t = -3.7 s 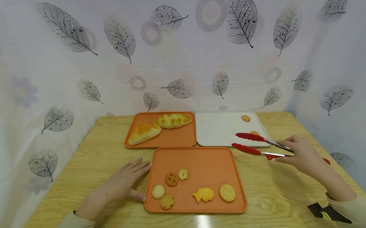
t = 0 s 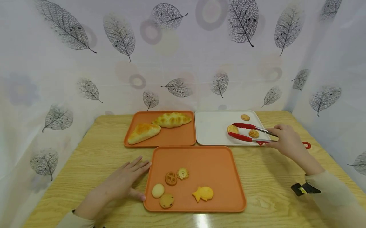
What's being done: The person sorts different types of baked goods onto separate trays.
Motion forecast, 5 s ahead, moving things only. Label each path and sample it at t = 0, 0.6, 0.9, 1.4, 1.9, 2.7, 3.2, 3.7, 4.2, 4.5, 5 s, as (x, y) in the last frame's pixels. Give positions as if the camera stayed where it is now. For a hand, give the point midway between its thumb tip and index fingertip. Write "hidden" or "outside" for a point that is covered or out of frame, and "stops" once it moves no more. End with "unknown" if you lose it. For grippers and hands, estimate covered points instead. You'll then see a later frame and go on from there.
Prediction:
red-tipped metal tongs: (265, 136) (263, 129) (261, 125) (257, 122) (256, 122) (257, 146) (248, 165) (245, 180) (246, 185) (246, 186) (247, 183)
round yellow dotted cracker: (233, 130) (233, 123) (233, 119) (232, 116) stops
right hand: (266, 138) (264, 129) (262, 126) (258, 123) (258, 123) (258, 148) (249, 167) (246, 182) stops

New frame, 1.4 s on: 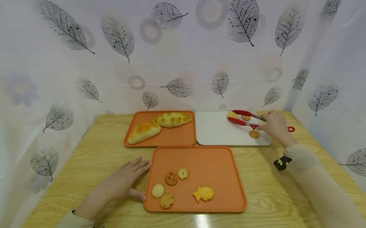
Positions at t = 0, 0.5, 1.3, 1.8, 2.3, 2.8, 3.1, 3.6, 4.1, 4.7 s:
red-tipped metal tongs: (258, 122) (257, 122) (258, 146) (249, 165) (247, 180) (247, 186) (247, 186) (248, 183) (252, 170) (263, 152)
fish-shaped cookie: (204, 194) (204, 194) (204, 194) (204, 194) (204, 194) (204, 194) (206, 194) (207, 190) (211, 173) (224, 148)
right hand: (259, 123) (258, 123) (259, 148) (250, 168) (247, 183) (247, 188) (247, 188) (248, 185) (255, 173) (265, 156)

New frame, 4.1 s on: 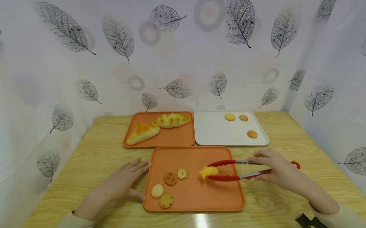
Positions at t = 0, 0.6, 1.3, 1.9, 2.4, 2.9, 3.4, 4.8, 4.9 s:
red-tipped metal tongs: (249, 169) (260, 151) (267, 144) (269, 142) (267, 140) (260, 141) (244, 150) (214, 167) (213, 166)
fish-shaped cookie: (209, 172) (221, 147) (233, 137) (236, 134) stops
right hand: (252, 171) (262, 155) (268, 147) (270, 144) (269, 142) (262, 144) (245, 152) (216, 168) (216, 168)

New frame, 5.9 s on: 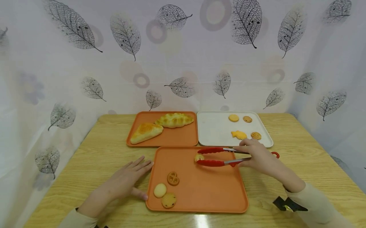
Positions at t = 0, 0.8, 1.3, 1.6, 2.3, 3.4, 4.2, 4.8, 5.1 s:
red-tipped metal tongs: (234, 156) (248, 135) (247, 123) (243, 120) (242, 118) (236, 132) (209, 162) (202, 168) (203, 168)
small lion-face cookie: (199, 158) (214, 130) (217, 120) (217, 119) stops
right hand: (235, 158) (250, 137) (247, 125) (245, 122) (243, 120) (236, 134) (212, 163) (204, 169) (205, 169)

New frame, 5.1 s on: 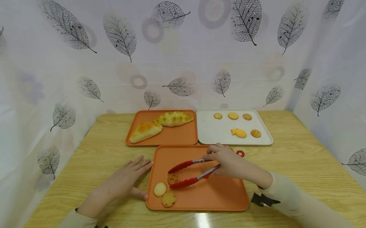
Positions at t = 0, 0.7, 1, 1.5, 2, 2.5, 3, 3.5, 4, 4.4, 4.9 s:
red-tipped metal tongs: (204, 168) (220, 160) (229, 154) (241, 140) (248, 136) (252, 135) (250, 135) (237, 142) (218, 164) (211, 182) (206, 184)
brown pretzel-style cookie: (174, 179) (186, 166) (195, 157) (207, 138) (216, 130) (221, 130) (221, 133) stops
right hand: (206, 169) (221, 161) (230, 156) (243, 143) (249, 138) (252, 137) (251, 138) (237, 145) (221, 165) (213, 182) (209, 185)

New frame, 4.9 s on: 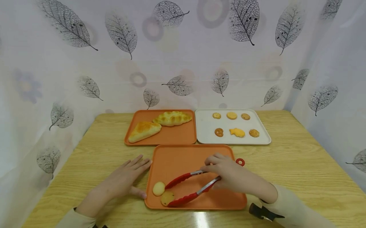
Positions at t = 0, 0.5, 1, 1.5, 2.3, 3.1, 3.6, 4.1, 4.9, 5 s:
red-tipped metal tongs: (203, 181) (204, 179) (217, 159) (234, 134) (234, 120) (228, 116) (227, 115) (225, 125) (213, 156) (209, 161)
round chocolate chip cookie: (168, 198) (169, 196) (179, 167) (197, 134) (204, 117) stops
right hand: (206, 181) (207, 179) (218, 159) (236, 138) (235, 121) (228, 117) (227, 117) (226, 126) (214, 158) (211, 162)

